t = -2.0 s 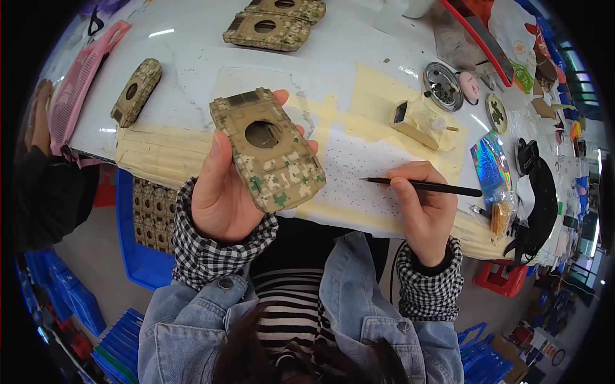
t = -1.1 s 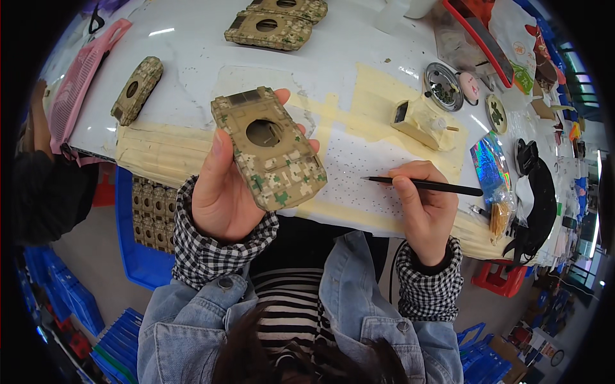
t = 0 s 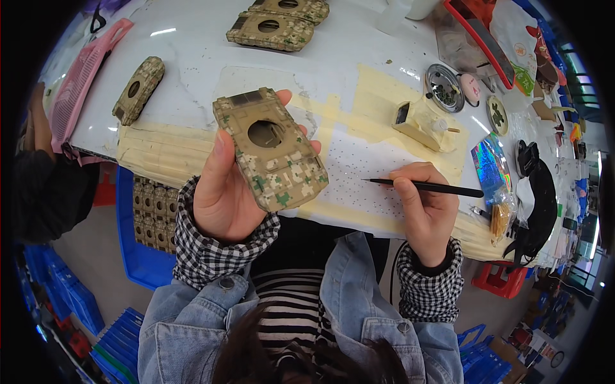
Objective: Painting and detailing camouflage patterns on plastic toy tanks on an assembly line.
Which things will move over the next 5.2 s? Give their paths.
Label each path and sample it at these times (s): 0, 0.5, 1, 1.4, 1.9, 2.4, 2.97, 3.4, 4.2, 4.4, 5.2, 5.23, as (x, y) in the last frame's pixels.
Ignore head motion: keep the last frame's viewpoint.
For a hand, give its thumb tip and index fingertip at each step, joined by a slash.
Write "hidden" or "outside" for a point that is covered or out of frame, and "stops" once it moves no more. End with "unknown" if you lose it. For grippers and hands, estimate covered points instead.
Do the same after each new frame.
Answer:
camouflage toy tank hull: (271, 150) (272, 149) (271, 148) (290, 160) (319, 184) stops
black tweezers: (425, 187) (424, 187) (426, 185) (464, 194) (468, 226) (461, 233) (457, 235) (455, 235) stops
left hand: (195, 130)/(270, 94) (195, 128)/(271, 94) (197, 128)/(272, 95) (238, 131)/(290, 100) (278, 145)/(333, 139) stops

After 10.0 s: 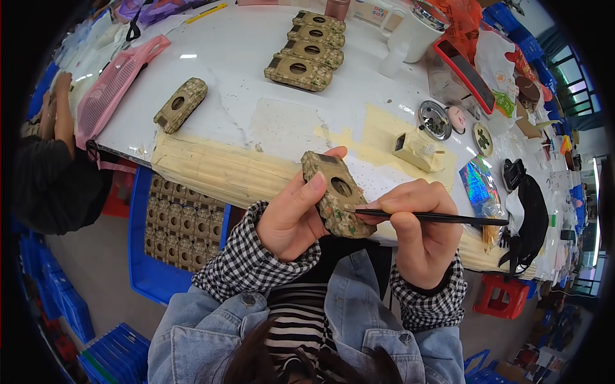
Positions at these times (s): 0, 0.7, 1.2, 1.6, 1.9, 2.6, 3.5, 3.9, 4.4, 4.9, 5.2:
camouflage toy tank hull: (335, 195) (337, 190) (340, 186) (344, 189) (347, 192) (354, 199) (356, 200) (356, 201) (355, 201) (353, 200) (330, 196)
black tweezers: (430, 217) (477, 208) (456, 174) (454, 172) (453, 173) (439, 216) (430, 212) (430, 212) (430, 211) (466, 203) (463, 180)
wooden toothpick applicator: (437, 152) (437, 152) (438, 150) (435, 147) (434, 146) (397, 200) (384, 199) (385, 199) (385, 198) (429, 186) (444, 143)
left hand: (314, 168)/(343, 154) (299, 164)/(344, 156) (306, 163)/(356, 160) (311, 165)/(359, 164) unknown
right hand: (387, 215)/(386, 208) (470, 192)/(463, 183) (445, 154)/(451, 146) (442, 150)/(447, 149) (442, 151)/(446, 150) (404, 199)/(410, 193) (391, 197)/(397, 192) (391, 197)/(397, 192) (396, 195)/(397, 192) (447, 178)/(439, 175) (454, 145)/(459, 146)

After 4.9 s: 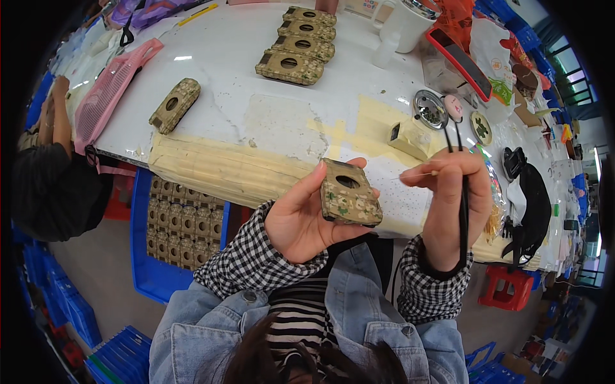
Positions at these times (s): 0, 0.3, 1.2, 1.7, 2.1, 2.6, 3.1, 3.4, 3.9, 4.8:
camouflage toy tank hull: (349, 192) (325, 188) (318, 191) hidden hidden hidden (343, 191) (351, 194) (347, 197) (334, 221)
black tweezers: (463, 190) (460, 168) (449, 214) (444, 211) (443, 210) (451, 213) (462, 217) (446, 195) (440, 192) (436, 175)
wooden toothpick applicator: (425, 174) (440, 131) (433, 141) stops
left hand: (311, 164)/(361, 165) (285, 160)/(341, 151) (276, 159)/(330, 144) unknown
right hand: (443, 165)/(434, 162) (450, 133)/(456, 133) (431, 207)/(429, 202) (425, 205)/(426, 205) (423, 204)/(424, 205) unknown

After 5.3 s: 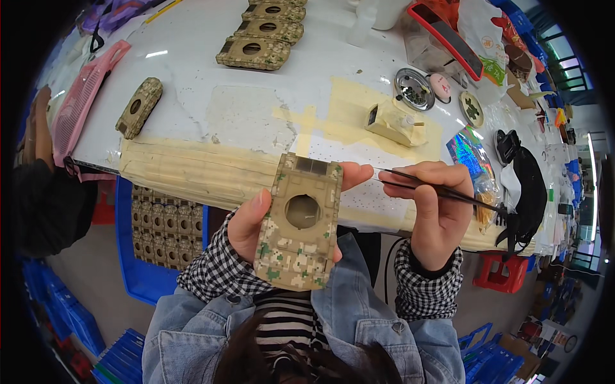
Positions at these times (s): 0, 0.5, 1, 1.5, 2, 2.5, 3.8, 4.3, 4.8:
camouflage toy tank hull: (300, 221) (295, 224) (298, 227) (298, 227) (320, 203) (329, 189) (333, 193) hidden hidden
black tweezers: (439, 190) (399, 250) (397, 249) (406, 247) (435, 173) (434, 203) (424, 202) stops
left hand: (255, 163)/(341, 159) (238, 169)/(342, 163) (238, 184)/(343, 169) (250, 171)/(343, 163) (272, 163)/(336, 154) (282, 163)/(339, 161) (292, 166)/(345, 168) unknown
right hand: (419, 186)/(423, 174) (381, 219)/(391, 201) (381, 219)/(392, 188) (388, 215)/(395, 194) (440, 165)/(421, 168) (401, 202)/(404, 190) (377, 204)/(377, 188) stops

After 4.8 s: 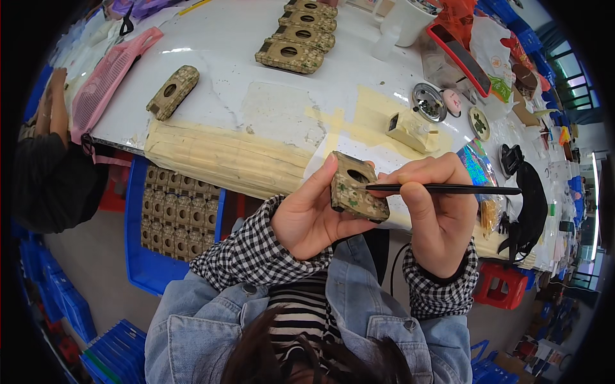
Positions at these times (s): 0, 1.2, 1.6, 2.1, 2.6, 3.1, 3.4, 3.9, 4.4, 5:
camouflage toy tank hull: hidden hidden (356, 186) (346, 180) (351, 184) (353, 186) (352, 186) (346, 184) (320, 179) (336, 190)
black tweezers: (441, 189) (440, 191) (478, 187) (452, 159) (479, 207) (436, 198) (434, 198) (475, 167) (466, 190) (445, 188)
wooden toothpick applicator: (430, 132) (430, 132) (430, 132) (434, 130) (454, 168) (393, 186) (391, 185) (452, 132) (431, 132) (431, 132)
right hand: (403, 187)/(404, 179) (401, 191)/(401, 179) (467, 183)/(455, 163) (439, 135)/(446, 127) (448, 175)/(457, 167) (409, 180)/(408, 175) (407, 179)/(406, 178) (465, 132)/(468, 135) (452, 169)/(466, 144) (424, 184)/(424, 182)

